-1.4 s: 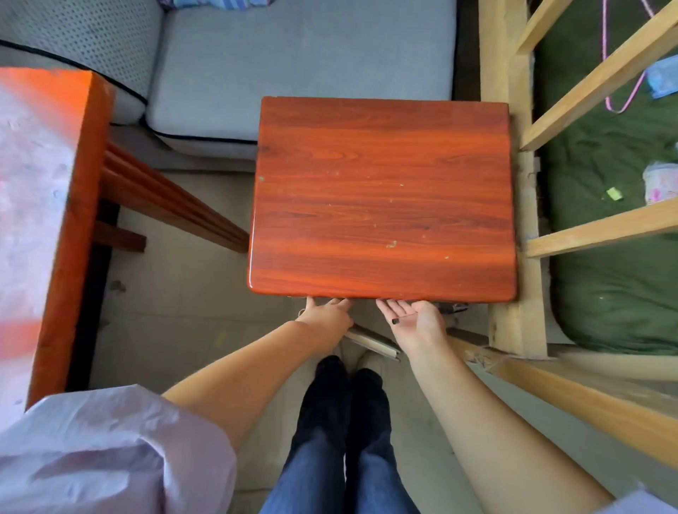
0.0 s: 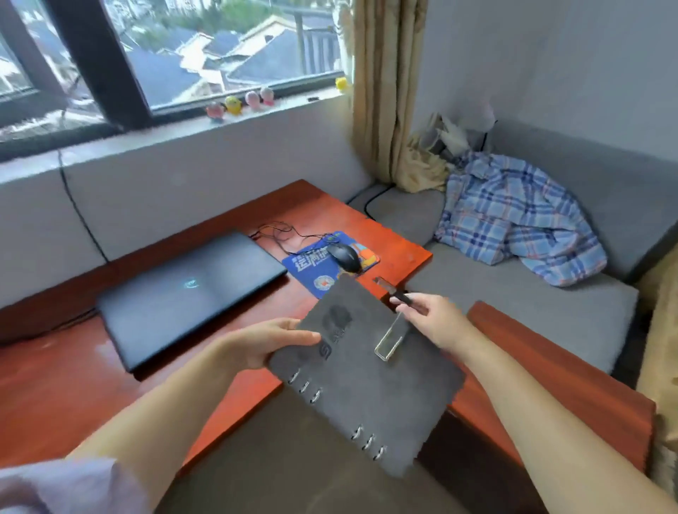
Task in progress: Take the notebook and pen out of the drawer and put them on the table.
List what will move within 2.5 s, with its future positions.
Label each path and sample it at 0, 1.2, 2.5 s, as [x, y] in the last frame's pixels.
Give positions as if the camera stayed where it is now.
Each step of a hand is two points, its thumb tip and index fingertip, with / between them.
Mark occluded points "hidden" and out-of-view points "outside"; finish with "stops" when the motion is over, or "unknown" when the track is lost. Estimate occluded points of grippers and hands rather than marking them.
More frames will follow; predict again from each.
gray ring-bound notebook: [366, 373] [64, 427] [57, 422]
black pen: [400, 297] [104, 380] [29, 419]
left hand: [319, 340]/[327, 347] [5, 447]/[3, 445] [17, 471]/outside
right hand: [401, 305]/[392, 301] [93, 396]/[104, 375] [26, 424]/[46, 401]

